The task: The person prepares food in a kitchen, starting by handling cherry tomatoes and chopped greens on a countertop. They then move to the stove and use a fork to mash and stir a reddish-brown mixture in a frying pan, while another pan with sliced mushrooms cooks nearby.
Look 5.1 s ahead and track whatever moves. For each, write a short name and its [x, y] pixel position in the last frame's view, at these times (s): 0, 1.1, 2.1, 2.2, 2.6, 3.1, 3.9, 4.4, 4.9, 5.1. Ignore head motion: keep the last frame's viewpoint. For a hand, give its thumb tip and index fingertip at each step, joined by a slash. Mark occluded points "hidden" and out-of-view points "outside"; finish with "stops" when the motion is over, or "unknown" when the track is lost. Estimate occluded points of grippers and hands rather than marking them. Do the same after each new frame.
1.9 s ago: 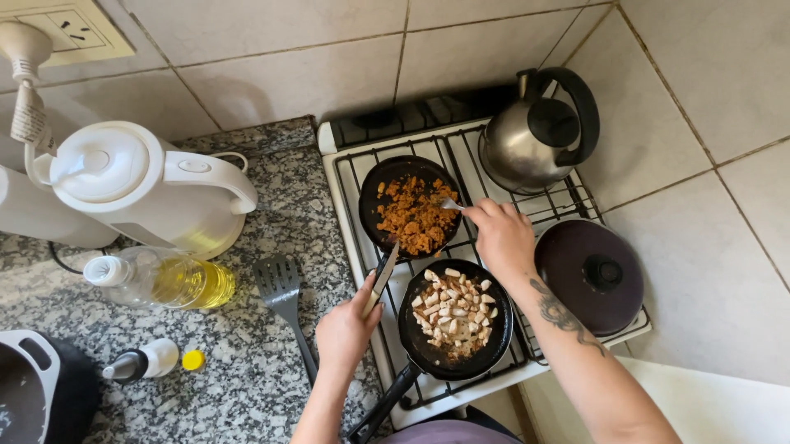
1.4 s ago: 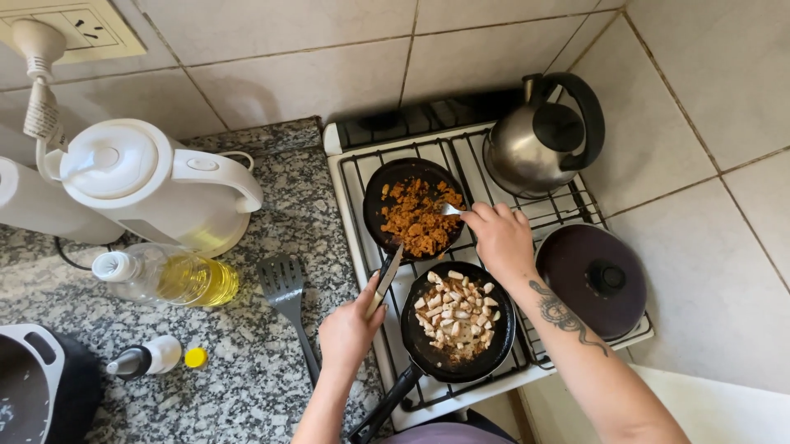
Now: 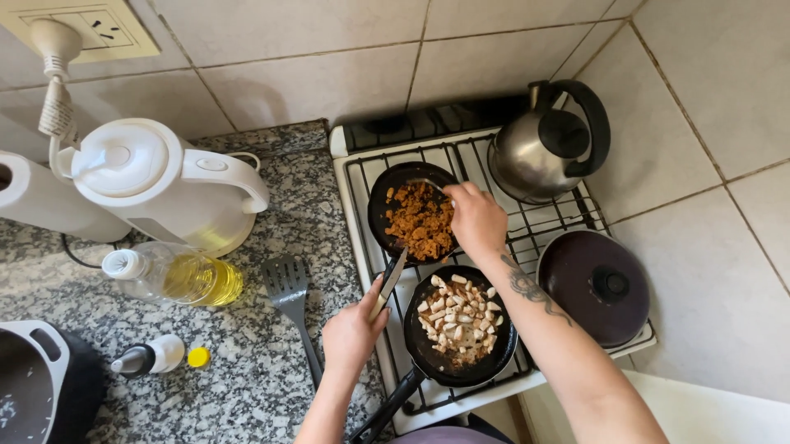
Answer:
metal fork with wooden handle: [439, 189] [447, 194] [460, 187] [459, 191] [466, 200] [482, 204] [461, 178] [463, 183] [503, 169] [521, 173]
right hand: [462, 204]/[446, 193] [463, 208]/[448, 198] [485, 202]/[466, 191] [484, 208]/[464, 193] [489, 212]/[473, 203] [502, 219]/[491, 203] [478, 158]/[476, 163] [483, 162]/[478, 172] [543, 138]/[529, 147] [566, 135]/[551, 145]

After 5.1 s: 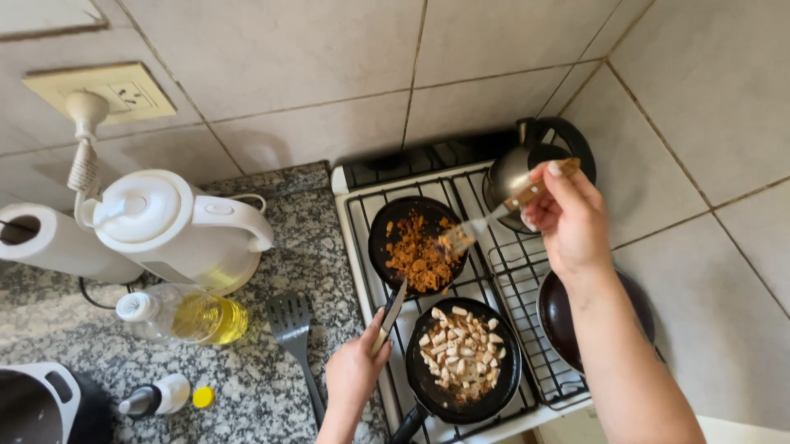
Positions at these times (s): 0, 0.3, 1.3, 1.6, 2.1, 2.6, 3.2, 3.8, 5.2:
metal fork with wooden handle: [509, 206] [617, 277] [455, 241] [461, 247] [469, 256] [487, 223] [476, 250] [444, 250] [453, 259]
left hand: [387, 344]/[379, 310] [390, 341]/[381, 306] [395, 338]/[385, 305] stops
right hand: [548, 170]/[534, 179] [681, 194]/[625, 224] [468, 232]/[465, 228] [471, 243]/[467, 239] [481, 251]/[474, 245] [501, 234]/[502, 224] [481, 264]/[481, 252] [466, 292]/[455, 260] [466, 265]/[458, 255]

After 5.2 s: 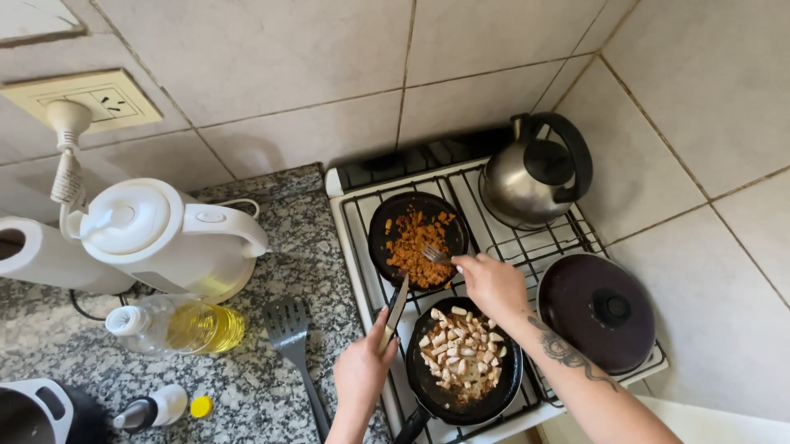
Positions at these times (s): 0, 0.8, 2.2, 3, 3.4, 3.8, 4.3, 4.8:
metal fork with wooden handle: [447, 260] [437, 267] [455, 248] [452, 222] [447, 203] [455, 227] [464, 233] [446, 259]
right hand: [460, 266]/[453, 256] [450, 274]/[442, 267] [467, 255]/[460, 248] [469, 234]/[459, 220] [462, 210]/[447, 201] [462, 229]/[452, 224] [484, 243]/[469, 232] [461, 265]/[450, 261]

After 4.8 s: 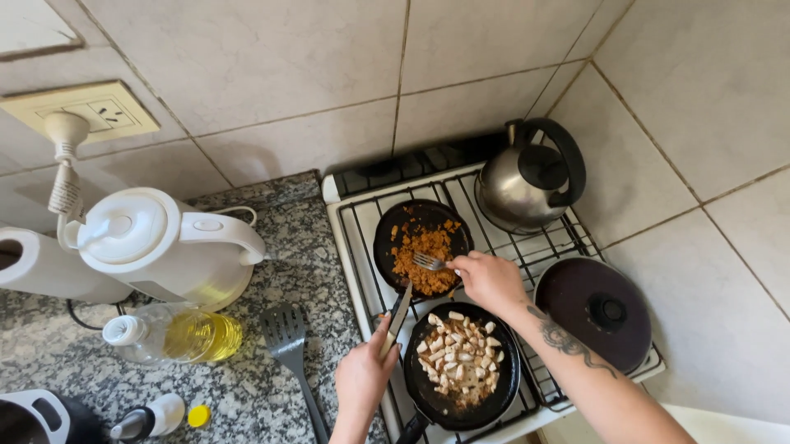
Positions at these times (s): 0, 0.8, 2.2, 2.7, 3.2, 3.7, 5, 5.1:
metal fork with wooden handle: [443, 265] [449, 248] [459, 226] [453, 247] [452, 259] [449, 266] [440, 283] [437, 287]
right hand: [458, 271]/[447, 267] [466, 258]/[453, 252] [477, 231]/[466, 227] [470, 254]/[458, 248] [471, 270]/[458, 261] [468, 278]/[455, 268] [463, 297]/[445, 286] [459, 297]/[442, 287]

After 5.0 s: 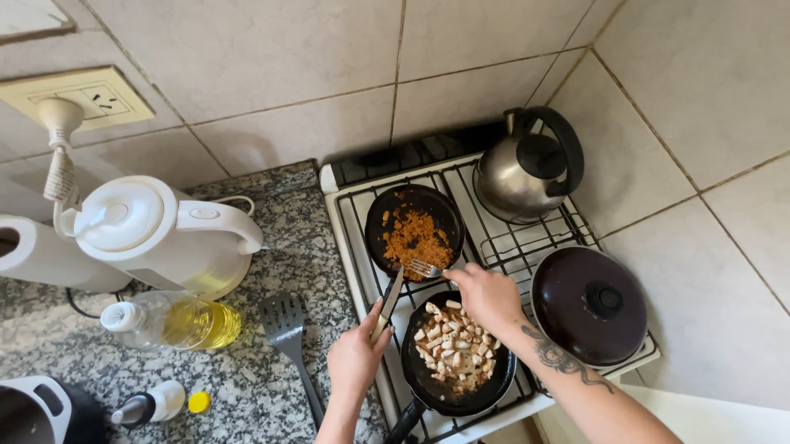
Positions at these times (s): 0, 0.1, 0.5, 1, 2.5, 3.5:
metal fork with wooden handle: [438, 273] [435, 276] [424, 261] [407, 245] [440, 242] [463, 260]
right hand: [461, 286]/[443, 275] [456, 286]/[440, 276] [443, 267]/[432, 263] [428, 247]/[416, 242] [456, 249]/[446, 244] [482, 259]/[469, 254]

